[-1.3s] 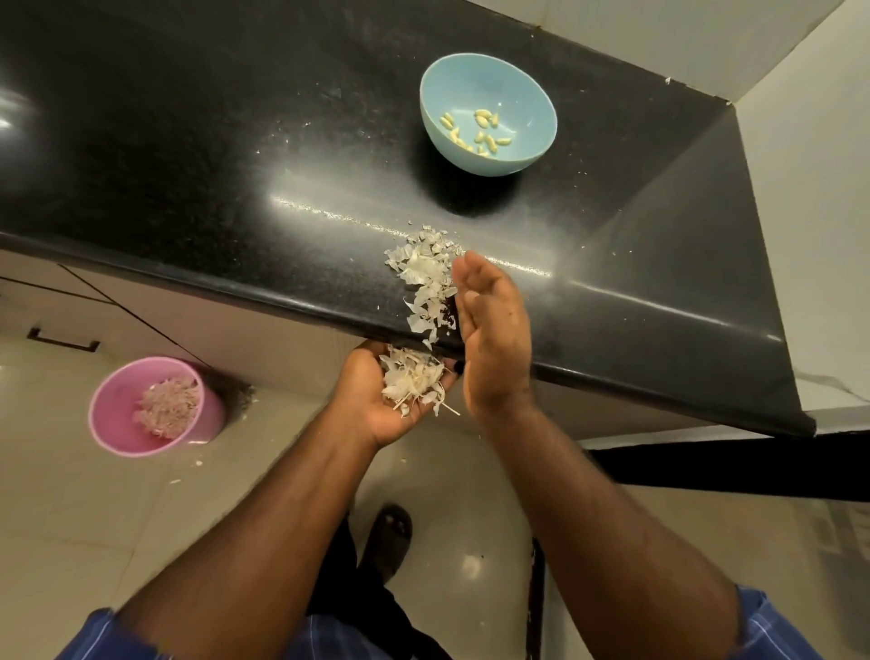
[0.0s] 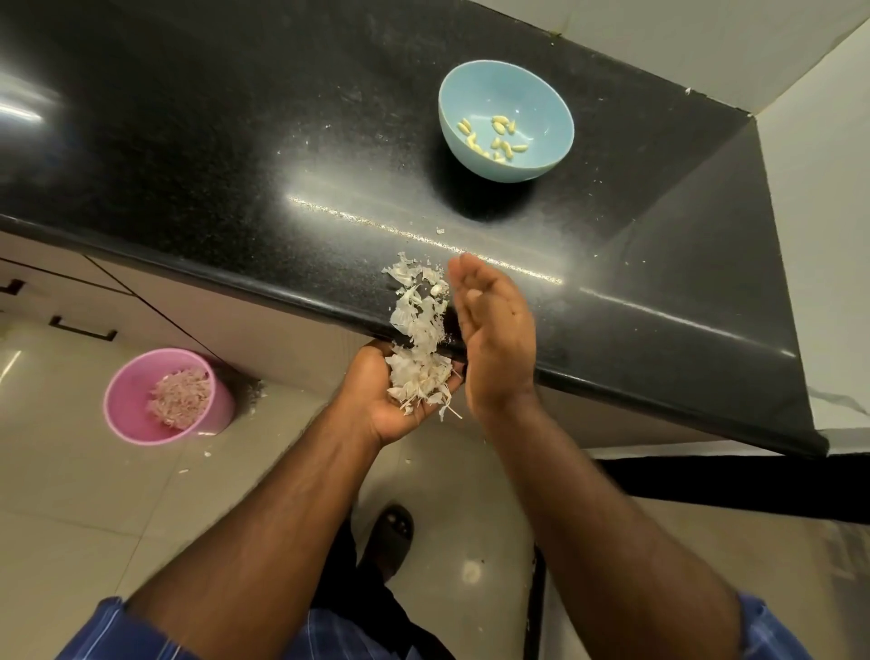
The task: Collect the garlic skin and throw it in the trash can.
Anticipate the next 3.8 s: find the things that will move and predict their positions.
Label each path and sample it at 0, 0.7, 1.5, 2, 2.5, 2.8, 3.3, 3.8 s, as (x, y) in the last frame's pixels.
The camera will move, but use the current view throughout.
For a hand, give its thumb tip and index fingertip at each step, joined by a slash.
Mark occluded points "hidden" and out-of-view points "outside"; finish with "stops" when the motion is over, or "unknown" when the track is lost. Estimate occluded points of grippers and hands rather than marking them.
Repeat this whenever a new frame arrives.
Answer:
pile of white garlic skins: (420, 340) (415, 347) (415, 371) (404, 368) (386, 367) (407, 375) (389, 391) (291, 398)
left hand: (416, 332)/(453, 329) (422, 335)/(456, 329) (423, 333)/(448, 327) (423, 337)/(441, 335) (410, 334)/(429, 330) (416, 336)/(447, 333) (388, 348)/(415, 342) (273, 362)/(296, 351)
right hand: (472, 298)/(457, 262) (438, 304)/(416, 278) (388, 275)/(363, 261) (427, 350)/(400, 317) (392, 357)/(364, 332) (463, 349)/(448, 328) (443, 380)/(424, 364) (338, 372)/(315, 359)

